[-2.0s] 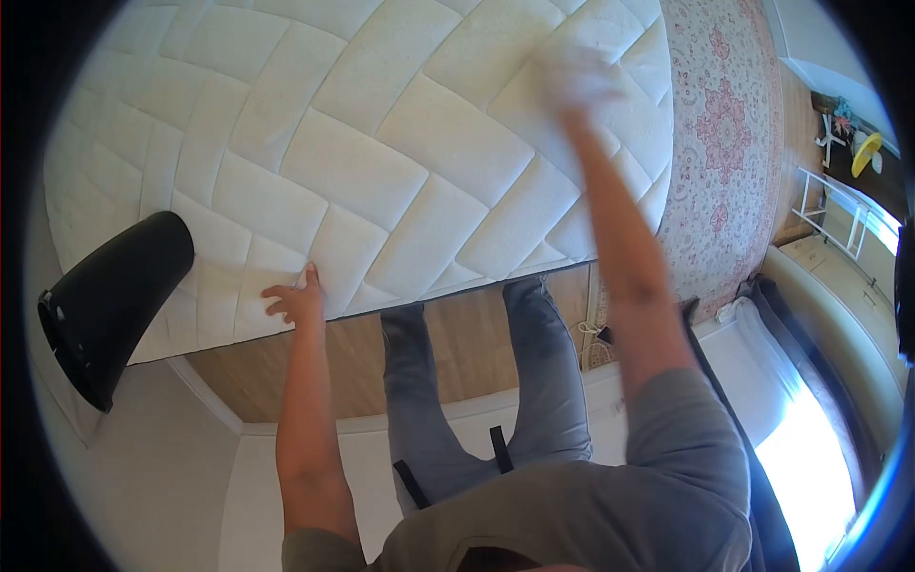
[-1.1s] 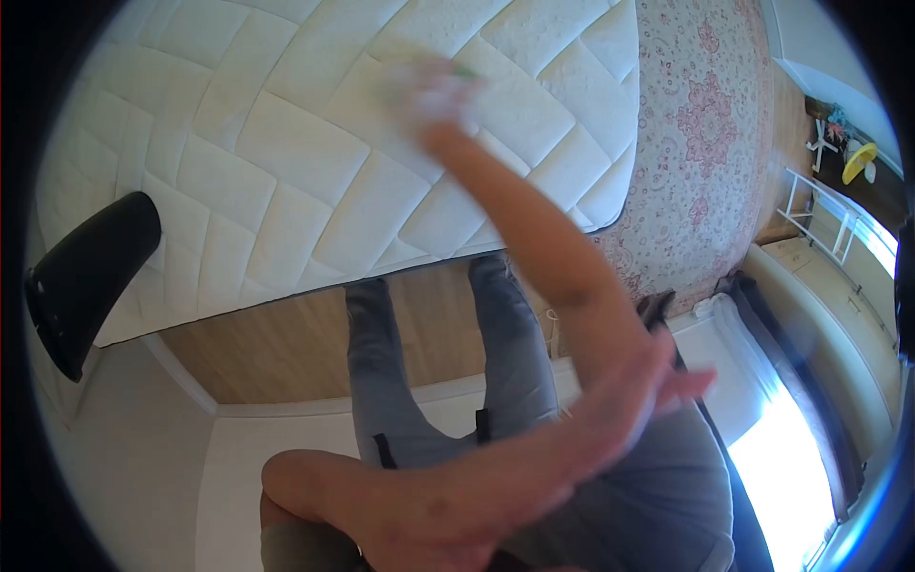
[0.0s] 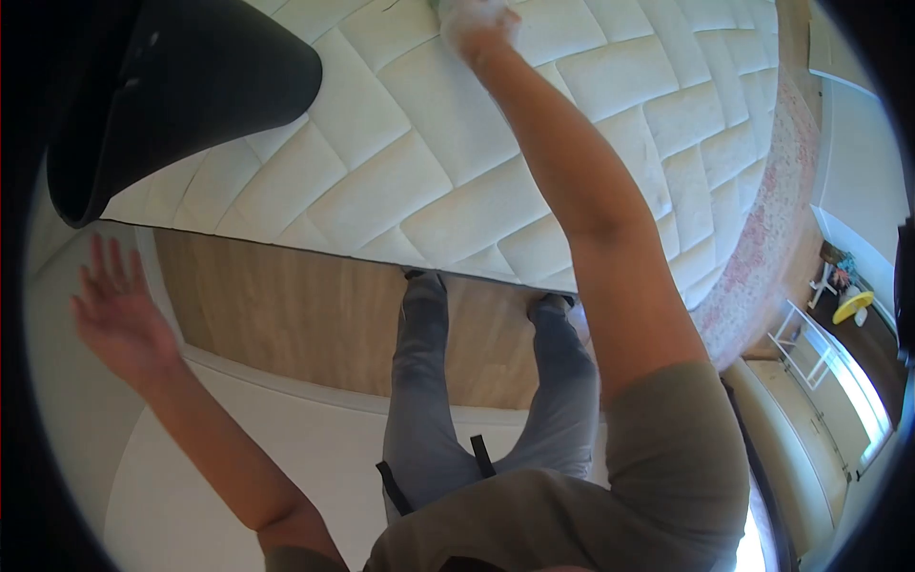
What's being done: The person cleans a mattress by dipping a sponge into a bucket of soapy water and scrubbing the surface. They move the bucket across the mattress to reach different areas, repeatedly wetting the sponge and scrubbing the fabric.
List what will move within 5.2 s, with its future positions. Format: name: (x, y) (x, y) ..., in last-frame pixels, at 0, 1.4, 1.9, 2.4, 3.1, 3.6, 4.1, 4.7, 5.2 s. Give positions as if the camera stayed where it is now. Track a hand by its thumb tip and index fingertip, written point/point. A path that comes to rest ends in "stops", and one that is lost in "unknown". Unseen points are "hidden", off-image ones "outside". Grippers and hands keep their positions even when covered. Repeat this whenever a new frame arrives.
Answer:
black plastic bucket: (174, 93) (597, 302) (538, 193) (183, 116) (189, 89) (189, 90) (181, 96) (176, 122) (196, 105)
green sponge: (457, 9) (509, 285) (739, 323) (508, 201) (508, 235) (537, 265) (645, 260) (542, 191) (684, 156)
left hand: (74, 296)/(86, 249) (553, 423)/(555, 325) (540, 292)/(468, 38) (59, 233)/(60, 179) unknown
right hand: outside/(478, 2) (508, 332)/(498, 291) (740, 339)/(741, 313) (544, 206)/(514, 176) (546, 236)/(537, 227) (552, 259)/(548, 247) (649, 261)/(648, 254) (578, 194)/(570, 188) (683, 166)/(683, 147)

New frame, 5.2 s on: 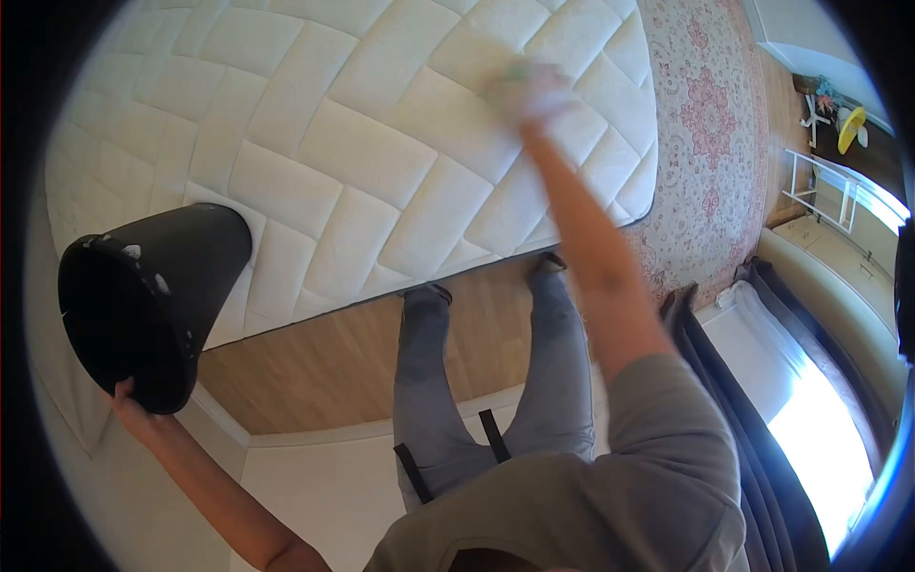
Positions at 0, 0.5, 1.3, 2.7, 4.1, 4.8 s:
black plastic bucket: (149, 297) (152, 292) (312, 298) (336, 305) (141, 315) (146, 365)
green sponge: (520, 80) (608, 53) (632, 104) outside (118, 330) hidden
left hand: (127, 378)/(107, 356) (131, 377)/(109, 360) (280, 421)/(224, 384) (322, 416)/(249, 384) (140, 375)/(100, 350) (173, 404)/(128, 371)
right hand: (525, 90)/(513, 73) (594, 45)/(598, 39) (629, 109)/(632, 95) outside (145, 357)/(125, 314) (229, 275)/(230, 258)

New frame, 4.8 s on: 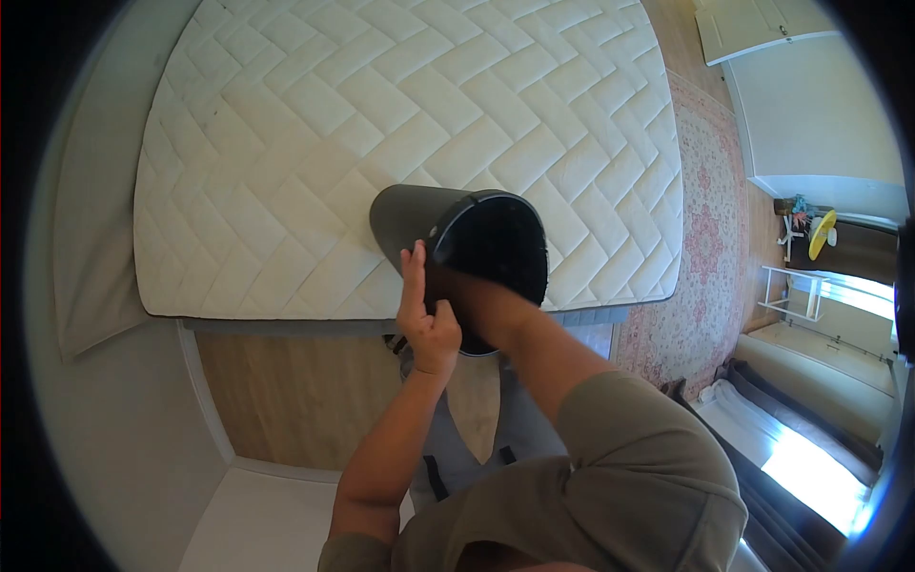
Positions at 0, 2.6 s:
black plastic bucket: (465, 250) (210, 214)
left hand: (434, 303)/(418, 247) (157, 254)/(147, 232)
right hand: (405, 259)/(404, 248) (484, 239)/(470, 233)

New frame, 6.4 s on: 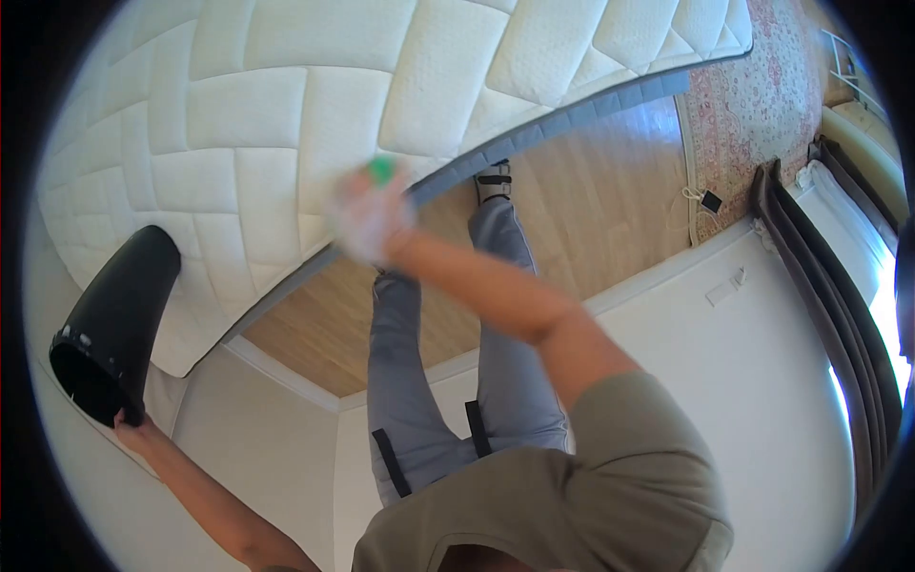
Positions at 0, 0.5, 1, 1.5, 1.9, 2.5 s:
black plastic bucket: (114, 326) (111, 333) (104, 336) (67, 325) (68, 357) (55, 305)
green sponge: (377, 177) (463, 51) outside (92, 306) (80, 299) (60, 287)
left hand: (119, 407)/(113, 400) (119, 404)/(101, 395) (113, 398)/(95, 397) (86, 374)/(58, 371) (95, 381)/(63, 375) unknown
right hand: (407, 159)/(413, 133) (530, 46)/(474, 38) outside (99, 300)/(97, 279) (137, 289)/(134, 277) (56, 274)/(58, 266)

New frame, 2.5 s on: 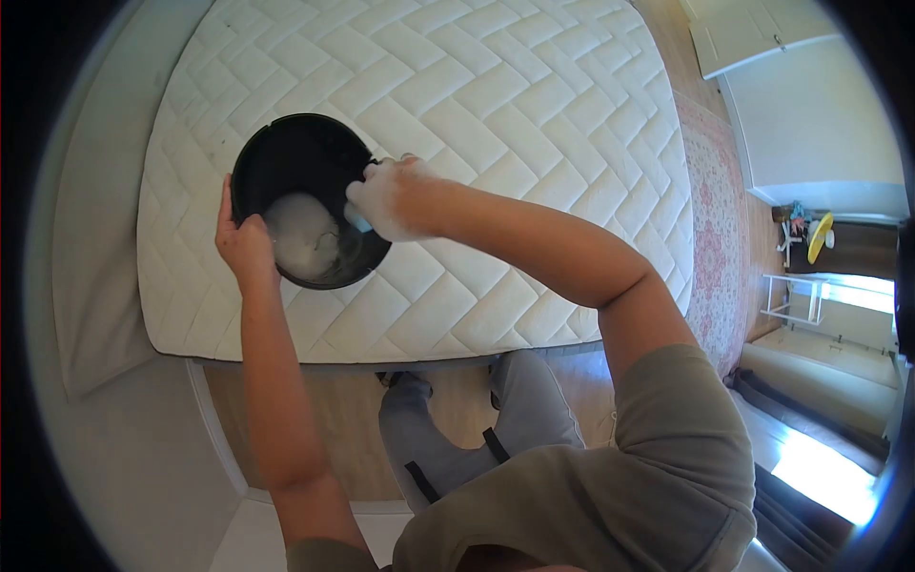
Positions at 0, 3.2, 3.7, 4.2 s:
green sponge: (360, 214) (558, 84) (448, 138) (385, 136)
right hand: (390, 215)/(370, 203) (546, 84)/(560, 78) (454, 151)/(455, 138) (399, 147)/(405, 140)

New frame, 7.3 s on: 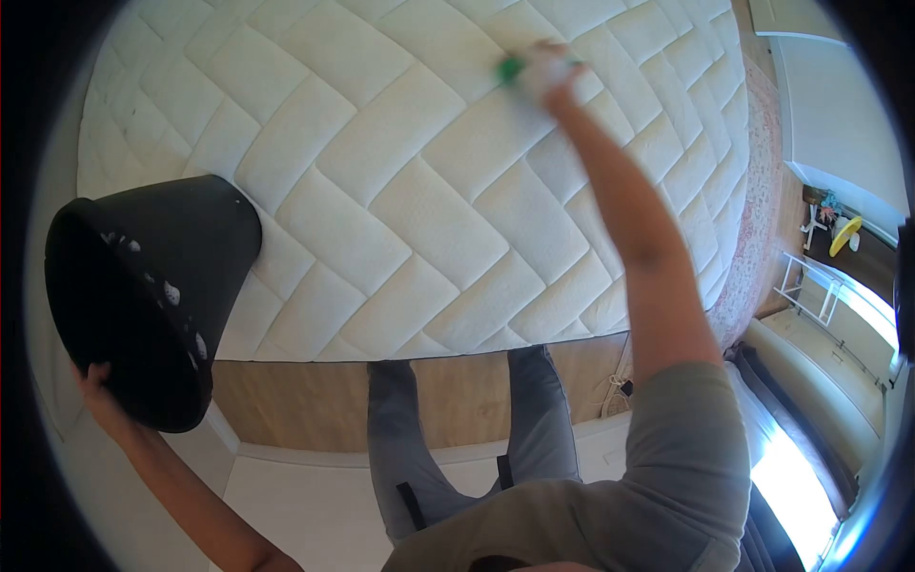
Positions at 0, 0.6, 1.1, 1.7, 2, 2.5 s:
black plastic bucket: (149, 293) (147, 290) (147, 297) (140, 267) (132, 319) (284, 557)
green sponge: (516, 69) (358, 7) (535, 48) (647, 206) (556, 401) outside
left hand: (103, 366)/(84, 331) (91, 354)/(72, 332) (94, 364)/(76, 344) (102, 333)/(68, 291) (115, 360)/(74, 318) (237, 546)/(193, 533)
right hand: (512, 80)/(517, 62) (372, 10)/outside (532, 51)/(543, 33) (646, 212)/(651, 201) (548, 400)/(565, 380) outside/(353, 571)

